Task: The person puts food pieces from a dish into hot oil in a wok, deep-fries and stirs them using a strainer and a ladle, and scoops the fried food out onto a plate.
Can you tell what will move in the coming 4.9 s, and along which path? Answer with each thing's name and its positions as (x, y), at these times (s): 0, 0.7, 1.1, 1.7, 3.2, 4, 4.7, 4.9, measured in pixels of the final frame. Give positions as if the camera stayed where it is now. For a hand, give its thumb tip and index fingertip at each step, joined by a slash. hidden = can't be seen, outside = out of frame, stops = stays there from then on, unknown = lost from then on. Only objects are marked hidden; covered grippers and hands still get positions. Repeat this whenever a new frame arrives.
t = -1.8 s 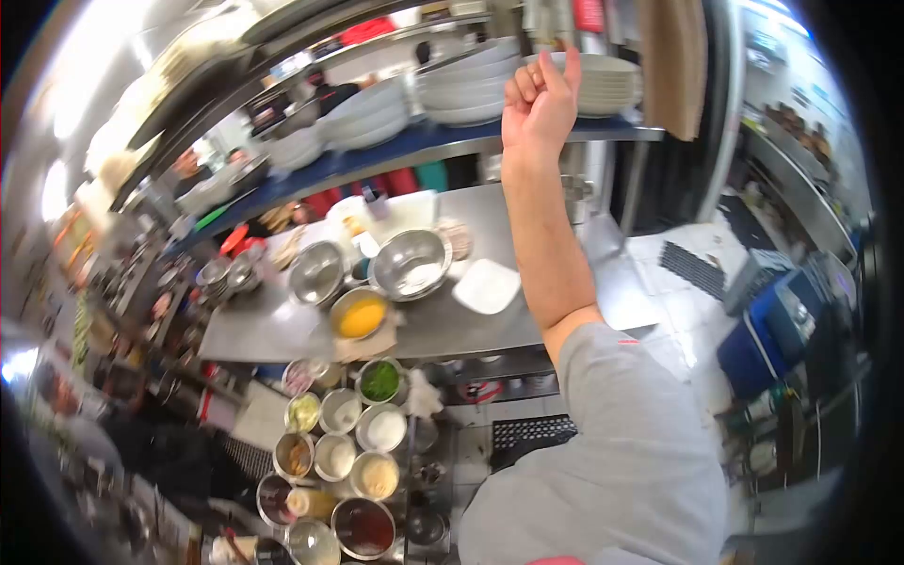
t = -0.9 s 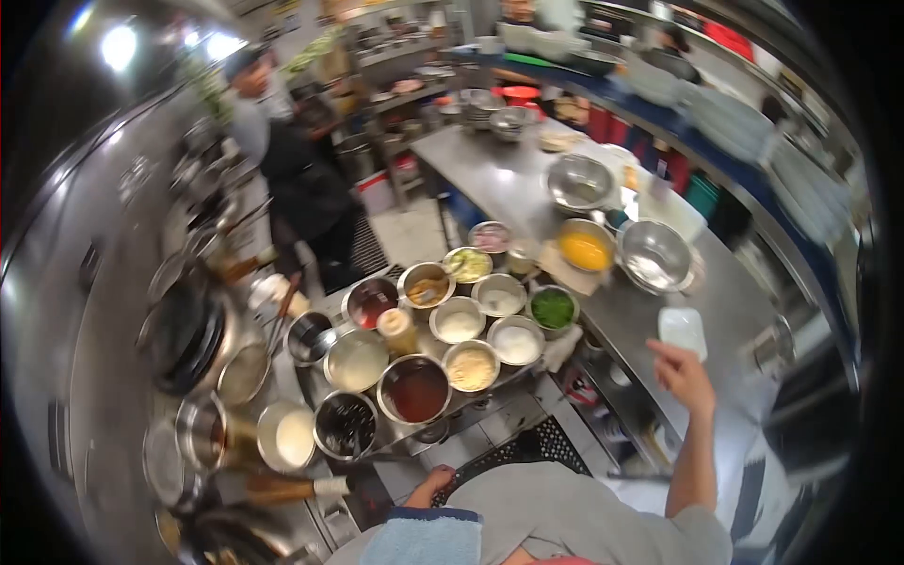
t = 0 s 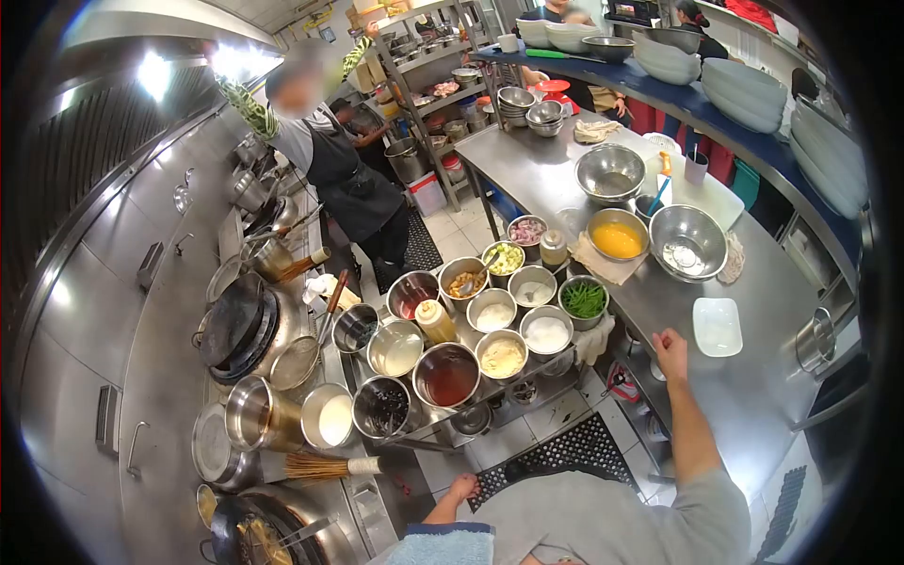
mesh strainer with metal wire handle: (268, 547) (268, 547) (268, 547) (268, 547) (268, 547) outside (264, 564) outside
battered fried food strips: (263, 542) (263, 542) (263, 542) (263, 542) (263, 542) (269, 558) (272, 560) outside
left hand: (472, 475)/(479, 480) (527, 513)/(520, 513) (536, 515)/(527, 518) (539, 513)/(544, 520) (383, 513)/(387, 502) outside outside outside

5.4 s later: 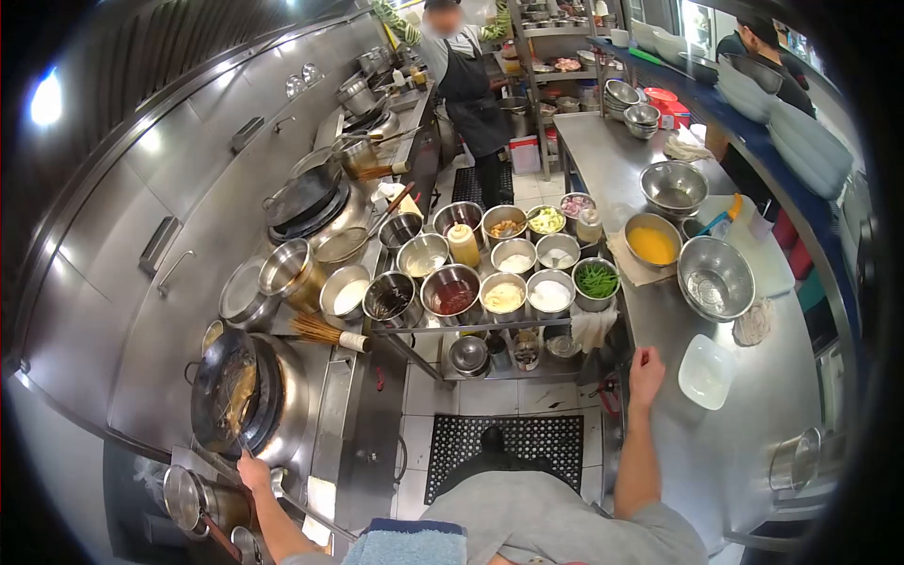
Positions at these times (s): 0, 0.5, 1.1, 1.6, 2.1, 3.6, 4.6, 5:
left hand: (253, 459)/(244, 450) (457, 478)/(454, 473) (465, 464)/(457, 472) (460, 468)/(455, 474) (456, 472)/(453, 476) (456, 473)/(443, 474) stops

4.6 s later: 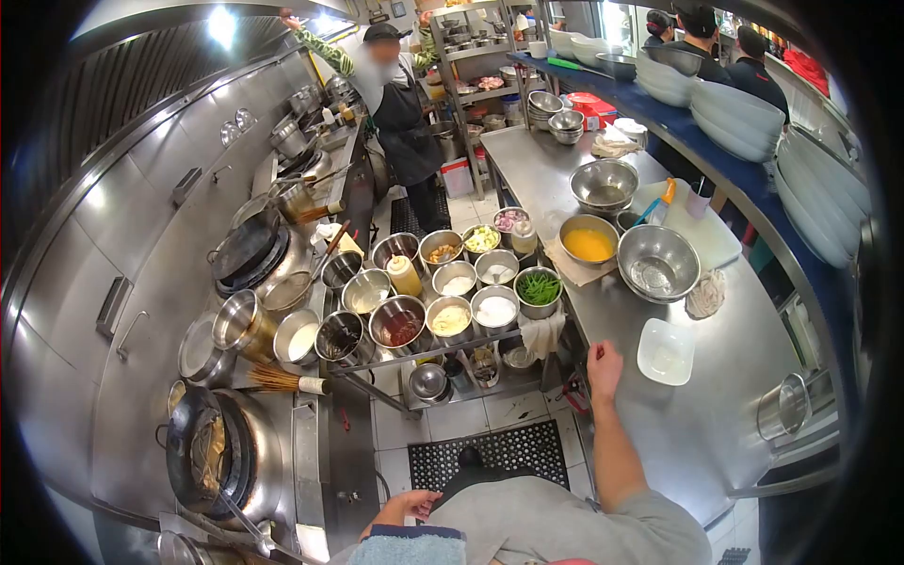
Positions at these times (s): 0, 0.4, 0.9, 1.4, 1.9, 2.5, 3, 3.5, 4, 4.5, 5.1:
left hand: (441, 495)/(427, 499) (442, 496)/(428, 499) (441, 496)/(429, 500) (441, 495)/(430, 501) (441, 495)/(430, 501) (440, 498)/(429, 503) (436, 498)/(426, 505) (435, 499)/(426, 508) (436, 499)/(427, 509) (436, 497)/(430, 509) (441, 496)/(440, 516)

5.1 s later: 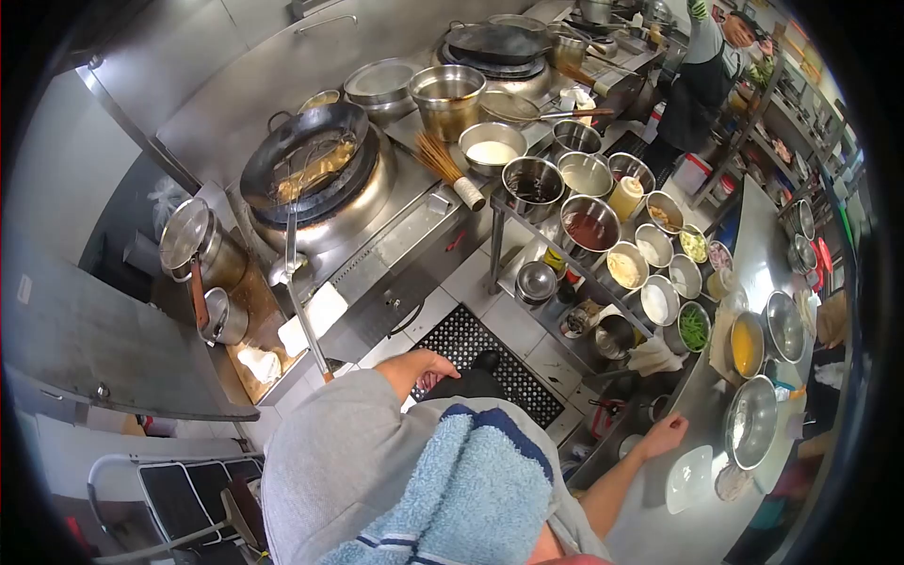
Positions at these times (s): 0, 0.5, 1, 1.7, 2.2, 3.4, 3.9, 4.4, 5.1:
mesh strainer with metal wire handle: (302, 172) (302, 172) (304, 161) (303, 167) (300, 134) (276, 110) (274, 109) (285, 122) (300, 104)
flat skimmer with wooden handle: (185, 237) (185, 237) (185, 237) (185, 237) (185, 237) (185, 237) (185, 237) (185, 237) (181, 191)
battered fried food strips: (316, 169) (316, 169) (316, 169) (328, 158) (328, 149) (321, 164) stops
left hand: (461, 377)/(439, 388) (364, 262)/(354, 249) (282, 232)/(264, 231) (269, 219)/(265, 221) (274, 214)/(278, 212) (269, 219)/(272, 220) (321, 220)/(319, 217) (179, 309)/(175, 313) (207, 286)/(203, 279)
right hand: (679, 412)/(675, 419) (677, 413)/(674, 417) (676, 416)/(671, 421) (680, 415)/(675, 421) (679, 414)/(674, 419) (566, 308)/(567, 314) (308, 209)/(312, 215) (390, 136)/(391, 136) (373, 124)/(373, 117)

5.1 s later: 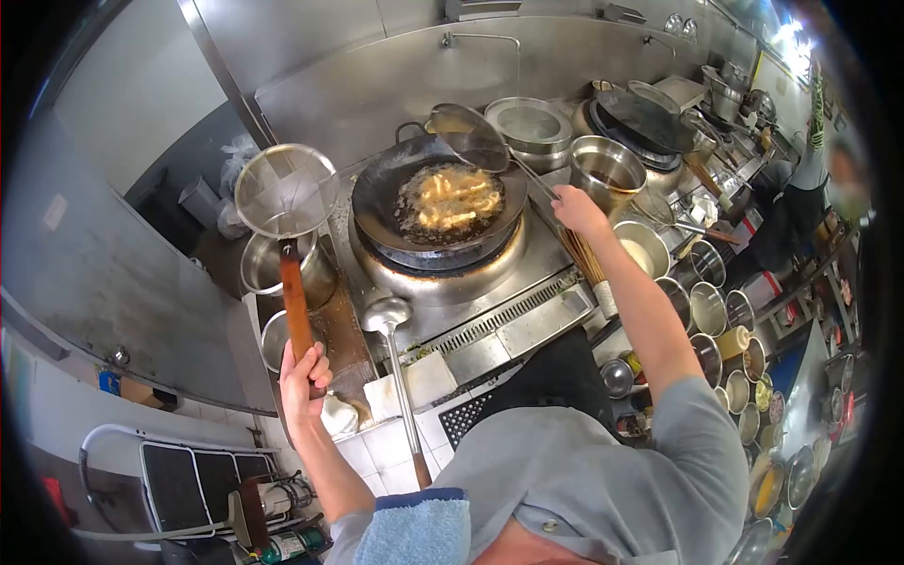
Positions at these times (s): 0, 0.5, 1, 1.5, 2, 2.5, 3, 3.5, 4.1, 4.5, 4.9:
mesh strainer with metal wire handle: (470, 138) (450, 160) (478, 156) (469, 134) (452, 123) (448, 145) (461, 160) (449, 163) (278, 251) stops
flat skimmer with wooden handle: (287, 195) (356, 174) (441, 202) (461, 193) (430, 186) (427, 194) (418, 222) (425, 221) (417, 215) (418, 211) (423, 217)
battered fried food strips: (456, 199) (456, 199) (460, 197) (466, 177) (431, 175) (429, 184) (421, 209) (429, 210) (426, 202) (424, 200) (427, 211)
left hand: (313, 349)/(306, 335) (351, 306)/(346, 288) (424, 278)/(427, 277) (452, 252)/(460, 258) (433, 309)/(434, 305) (429, 345)/(428, 338) (471, 377)/(472, 369) (483, 379)/(482, 371) (470, 379)/(471, 374) (459, 363)/(456, 364) (449, 368)/(452, 365)
right hand: (555, 203)/(554, 192) (574, 207)/(557, 191) (571, 237)/(568, 222) (564, 239)/(560, 229) (565, 239)/(563, 222) (577, 271)/(568, 244) (618, 307)/(612, 281) (607, 299)/(600, 275) (301, 333)/(300, 338) (298, 372)/(313, 362) (513, 467)/(511, 467)

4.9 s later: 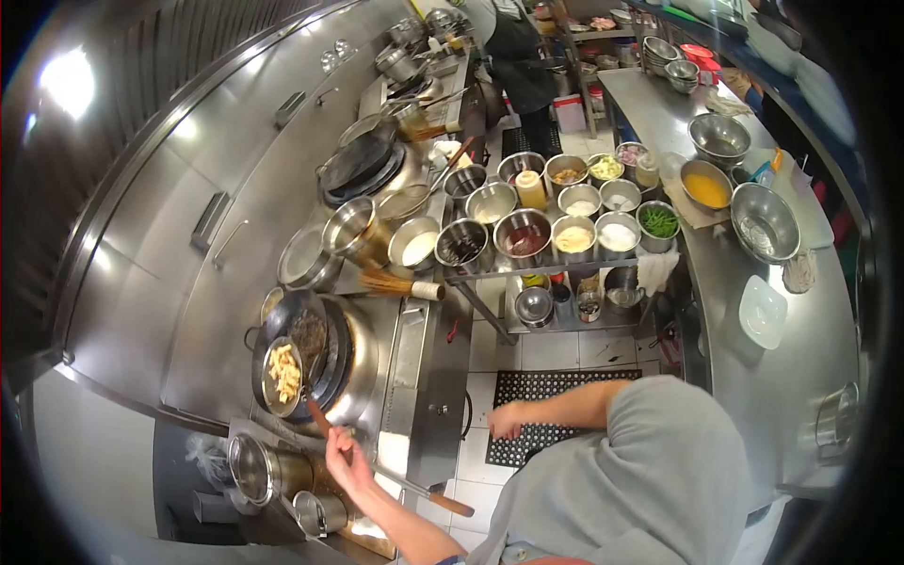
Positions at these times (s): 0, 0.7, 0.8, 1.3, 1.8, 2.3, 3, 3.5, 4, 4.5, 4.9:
flat skimmer with wooden handle: (284, 379) (265, 395) (264, 404) (256, 416) (263, 384) (274, 362) (260, 355) (267, 346) (255, 375) (239, 373) (239, 368)
long steel ladle with wooden grip: (403, 482) (391, 487) (391, 490) (397, 458) (396, 376) (347, 325) (324, 332) (335, 309) (318, 332) (260, 345) (258, 341)
battered fried food strips: (285, 373) (266, 387) (264, 398) (256, 411) (264, 378) (276, 357) (262, 351) (267, 341) (252, 373) (233, 369) (235, 366)
left hand: (329, 432)/(333, 429) (317, 463)/(317, 461) (319, 472)/(318, 469) (313, 469)/(311, 471) (320, 447)/(319, 447) (323, 431)/(323, 431) (311, 430)/(310, 426) (324, 418)/(319, 415) stops
right hand: (496, 440)/(500, 440) (431, 506)/(442, 507) (429, 507)/(436, 500) (494, 476)/(499, 467) (491, 429)/(492, 421) (423, 386)/(424, 376) (400, 381)/(402, 371) (411, 361)/(411, 352) (397, 359)/(395, 349) (307, 354)/(302, 346) (310, 353)/(308, 346)

